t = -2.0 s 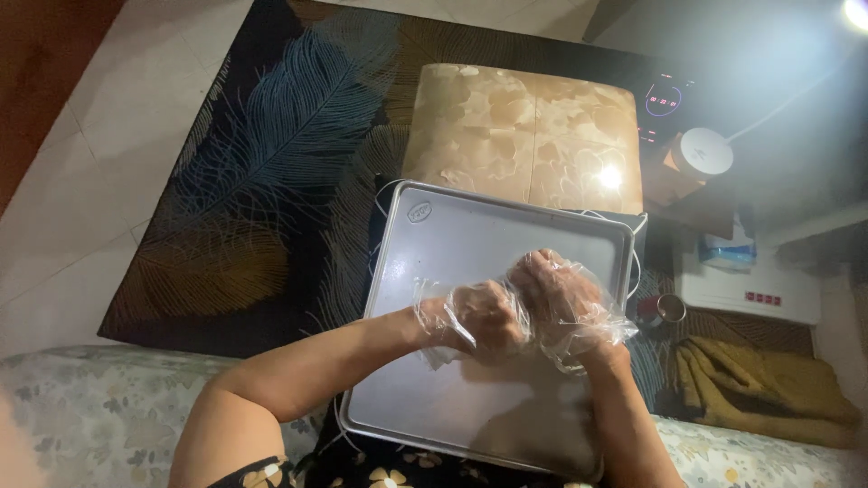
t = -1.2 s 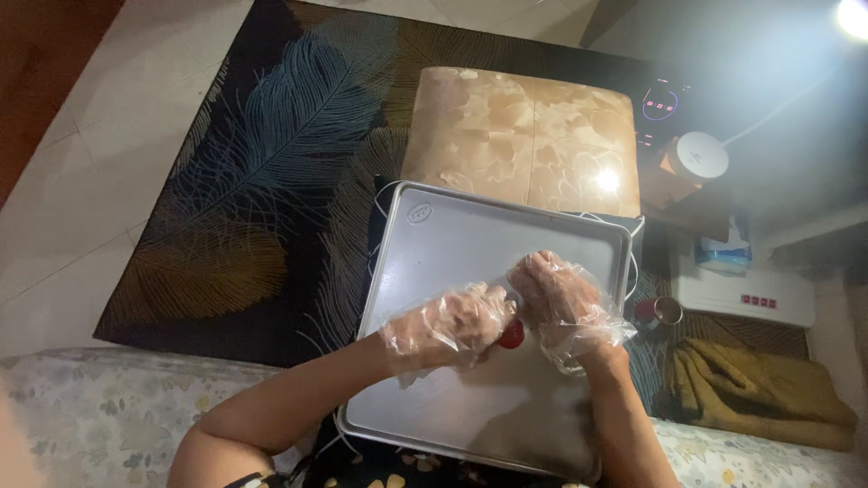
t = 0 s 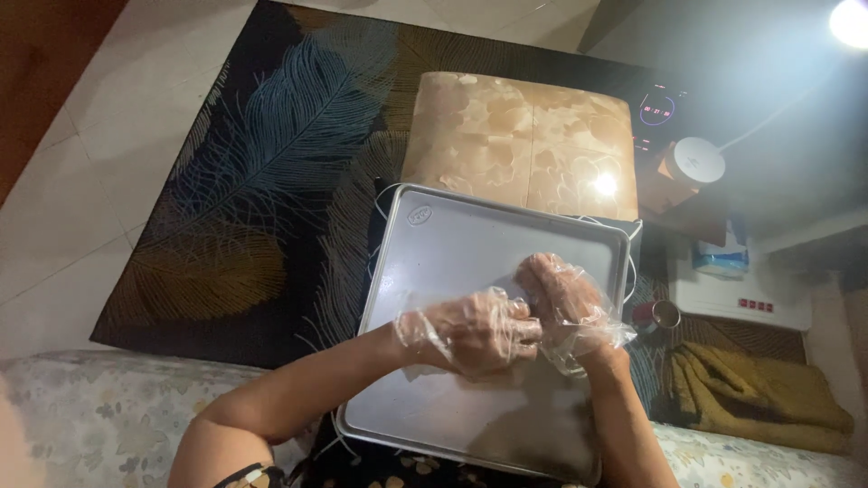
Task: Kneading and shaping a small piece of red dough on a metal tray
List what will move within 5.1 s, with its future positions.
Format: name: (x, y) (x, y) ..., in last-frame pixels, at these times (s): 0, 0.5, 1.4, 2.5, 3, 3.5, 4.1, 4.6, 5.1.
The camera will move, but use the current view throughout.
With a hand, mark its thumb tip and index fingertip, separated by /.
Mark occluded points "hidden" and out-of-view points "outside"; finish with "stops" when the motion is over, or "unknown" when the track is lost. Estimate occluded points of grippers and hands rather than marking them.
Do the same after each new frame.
left hand: (524, 363)/(517, 345) (508, 322)/(508, 319) (477, 319)/(504, 315) (512, 345)/(538, 321) (516, 355)/(488, 346) (517, 323)/(501, 335) (534, 348)/(494, 336) (531, 342)/(499, 331) (510, 352)/(505, 342)
right hand: (522, 277)/(520, 283) (537, 273)/(524, 287) (516, 286)/(518, 275) (512, 284)/(516, 264) (527, 289)/(524, 288) (520, 296)/(516, 263) (525, 278)/(524, 290) (529, 269)/(527, 295) (523, 278)/(525, 290)

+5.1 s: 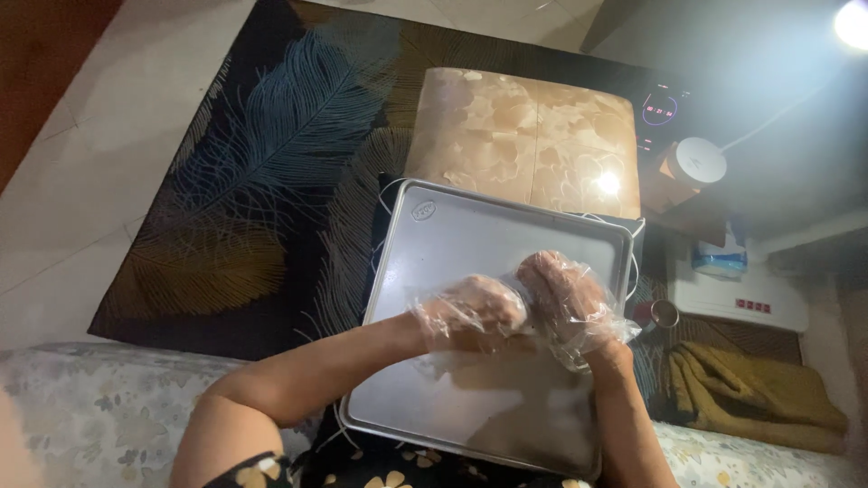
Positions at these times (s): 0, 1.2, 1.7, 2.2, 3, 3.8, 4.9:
left hand: (512, 344)/(507, 335) (501, 352)/(504, 349) (411, 308)/(472, 264) (448, 263)/(463, 255) (476, 264)/(487, 244) (482, 252)/(484, 254) (476, 258)/(482, 253)
right hand: (528, 271)/(529, 283) (515, 293)/(522, 266) (458, 334)/(458, 304) (485, 312)/(470, 273) (468, 320)/(470, 307) (465, 334)/(479, 317) (463, 328)/(471, 315)

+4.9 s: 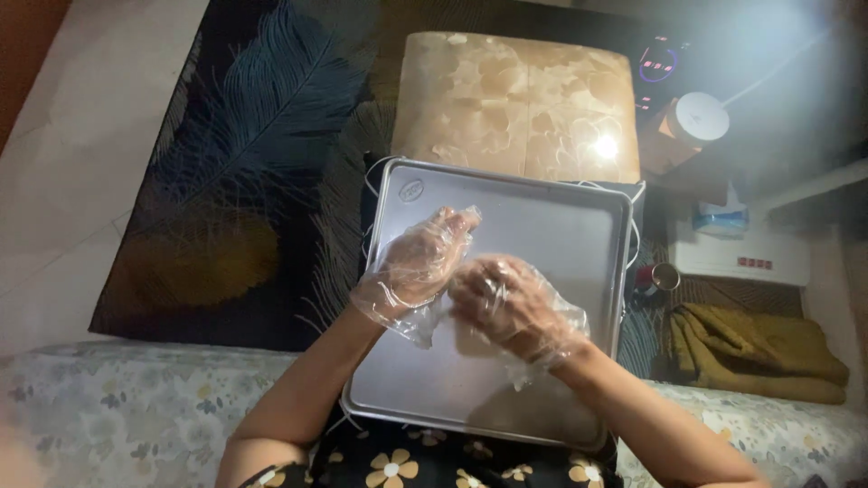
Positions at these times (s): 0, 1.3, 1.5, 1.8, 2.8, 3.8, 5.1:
small piece of red dough: hidden (478, 279) (480, 293) (482, 297) (476, 293) hidden hidden
right hand: (455, 306)/(463, 293) (473, 274)/(470, 276) (474, 268)/(471, 249) (474, 292)/(474, 267) (464, 290)/(471, 275) (468, 281)/(467, 271) (478, 272)/(481, 260)

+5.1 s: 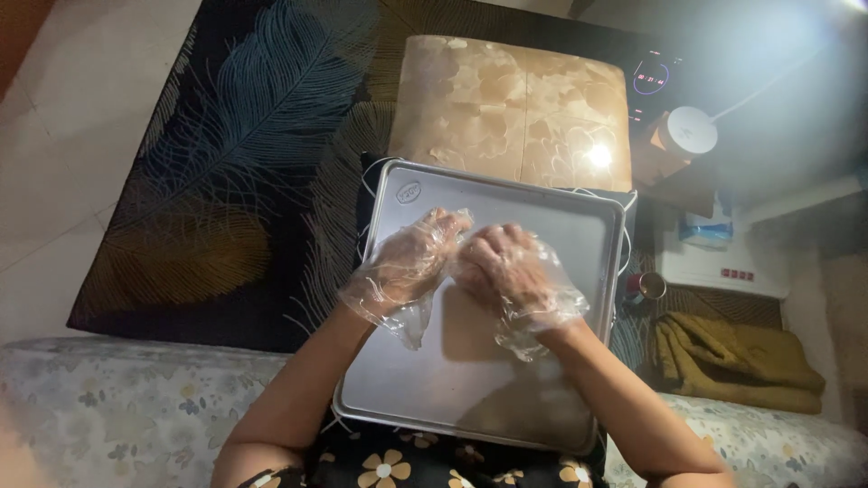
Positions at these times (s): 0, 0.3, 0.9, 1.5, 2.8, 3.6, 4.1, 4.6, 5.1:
small piece of red dough: hidden (488, 267) (474, 269) (473, 286) (500, 275) hidden hidden (498, 281) hidden
left hand: (451, 237)/(466, 235) (452, 240)/(466, 240) (451, 232)/(471, 231) (454, 236)/(471, 227) (501, 311)/(508, 268) (517, 283)/(510, 299) (508, 276)/(502, 279) (491, 265)/(491, 274) (505, 280)/(505, 264)
right hand: (475, 274)/(479, 263) (457, 296)/(480, 289) (462, 276)/(469, 263) (444, 297)/(464, 271) (517, 239)/(521, 231) (509, 251)/(521, 223) (525, 255)/(514, 206) (504, 251)/(518, 235) (516, 252)/(520, 231)

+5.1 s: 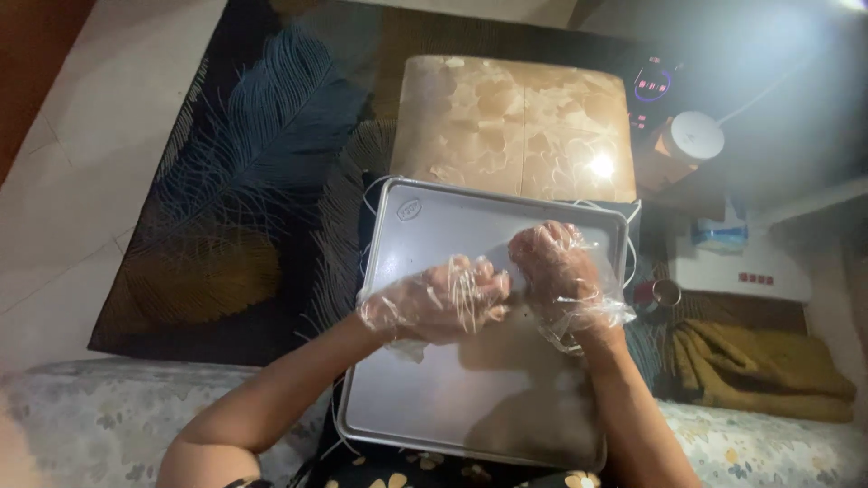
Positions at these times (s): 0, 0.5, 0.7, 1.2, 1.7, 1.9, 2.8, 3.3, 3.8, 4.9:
small piece of red dough: hidden hidden hidden hidden hidden (480, 288) (497, 296) hidden hidden (497, 286)
left hand: (504, 303)/(504, 286) (502, 285)/(493, 292) (508, 291)/(505, 297) (493, 281)/(509, 285) (491, 318)/(509, 275) (473, 312)/(512, 276) (500, 319)/(476, 309) (512, 307)/(512, 298) (505, 257)/(499, 229) (489, 298)/(474, 296)
right hand: (516, 272)/(518, 250) (522, 273)/(517, 249) (510, 287)/(519, 248) (515, 273)/(520, 248) (535, 281)/(517, 258) (504, 277)/(516, 259) (531, 273)/(514, 263) (522, 261)/(524, 259) (496, 273)/(511, 258) (524, 274)/(522, 248)

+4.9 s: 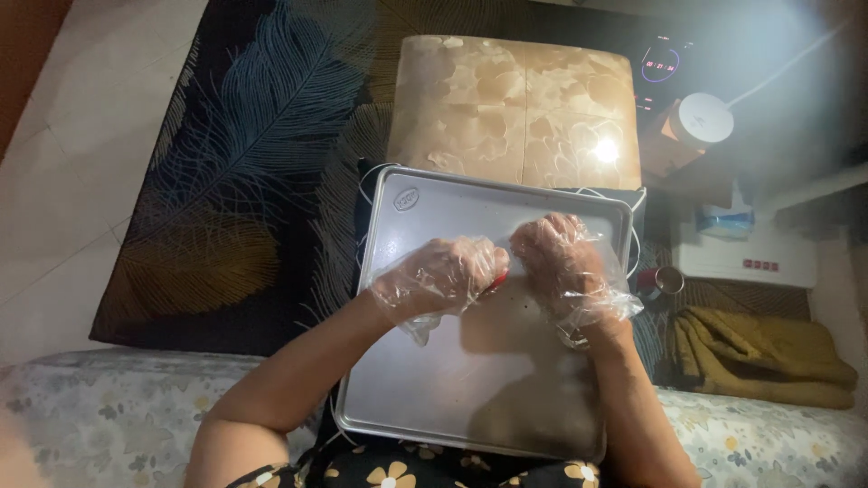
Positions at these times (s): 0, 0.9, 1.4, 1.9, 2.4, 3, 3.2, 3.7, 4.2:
left hand: (487, 290)/(471, 288) (480, 288)/(513, 275) (499, 260)/(500, 270) (493, 286)/(483, 294) (494, 298)/(474, 304) (509, 301)/(495, 296) (506, 295)/(500, 290) (482, 287)/(502, 272) (504, 271)/(501, 280)
right hand: (523, 265)/(520, 239) (518, 252)/(516, 244) (502, 246)/(518, 253) (503, 244)/(521, 251) (504, 257)/(513, 254) (501, 261)/(522, 259) (501, 261)/(523, 260) (520, 243)/(523, 253) (518, 248)/(524, 244)

